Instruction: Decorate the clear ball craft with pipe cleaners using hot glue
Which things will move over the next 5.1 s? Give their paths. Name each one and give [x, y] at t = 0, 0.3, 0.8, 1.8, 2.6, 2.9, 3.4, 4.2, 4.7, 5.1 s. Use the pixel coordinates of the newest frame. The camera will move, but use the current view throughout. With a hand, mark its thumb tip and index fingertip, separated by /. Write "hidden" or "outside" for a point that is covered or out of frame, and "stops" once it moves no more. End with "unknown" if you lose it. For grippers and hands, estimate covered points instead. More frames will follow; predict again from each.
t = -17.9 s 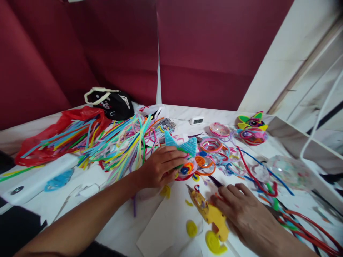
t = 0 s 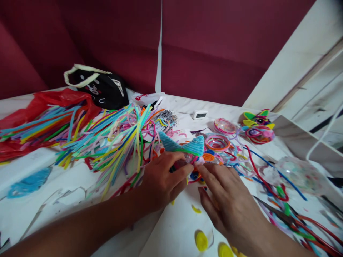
left hand: [185, 172]/[192, 167] [185, 173]/[193, 168] [186, 174]/[193, 168] [185, 171]/[192, 166] [184, 172]/[192, 165] [184, 171]/[192, 165] [185, 171]/[193, 164] [186, 171]/[196, 164] [191, 176]/[200, 164] [190, 176]/[201, 166]
right hand: [204, 188]/[196, 167] [202, 186]/[192, 166] [202, 185]/[194, 170] [198, 181]/[196, 167] [199, 179]/[194, 163] [201, 177]/[194, 162] [201, 176]/[192, 161] [202, 173]/[192, 159] [206, 171]/[195, 158] [207, 170]/[197, 158]

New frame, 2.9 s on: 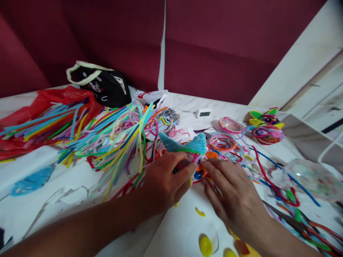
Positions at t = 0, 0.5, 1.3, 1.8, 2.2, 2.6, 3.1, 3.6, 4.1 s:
left hand: [189, 173]/[197, 167] [189, 172]/[197, 166] [190, 172]/[201, 166] [195, 177]/[205, 166] [195, 178]/[206, 168] [194, 177]/[208, 167] [186, 170]/[193, 163] [188, 178]/[201, 170] [185, 175]/[196, 169]
right hand: [206, 180]/[199, 163] [206, 179]/[196, 162] [206, 175]/[196, 160] [211, 172]/[200, 159] [213, 172]/[201, 159] [211, 169]/[200, 157] stops

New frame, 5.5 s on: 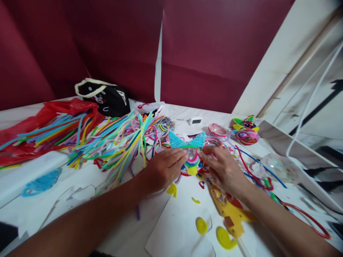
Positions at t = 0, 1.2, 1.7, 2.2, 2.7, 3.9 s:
left hand: [181, 165]/[190, 158] [181, 169]/[193, 161] [181, 169]/[193, 162] [183, 170]/[193, 162] [183, 170]/[194, 162] [175, 148]/[165, 145]

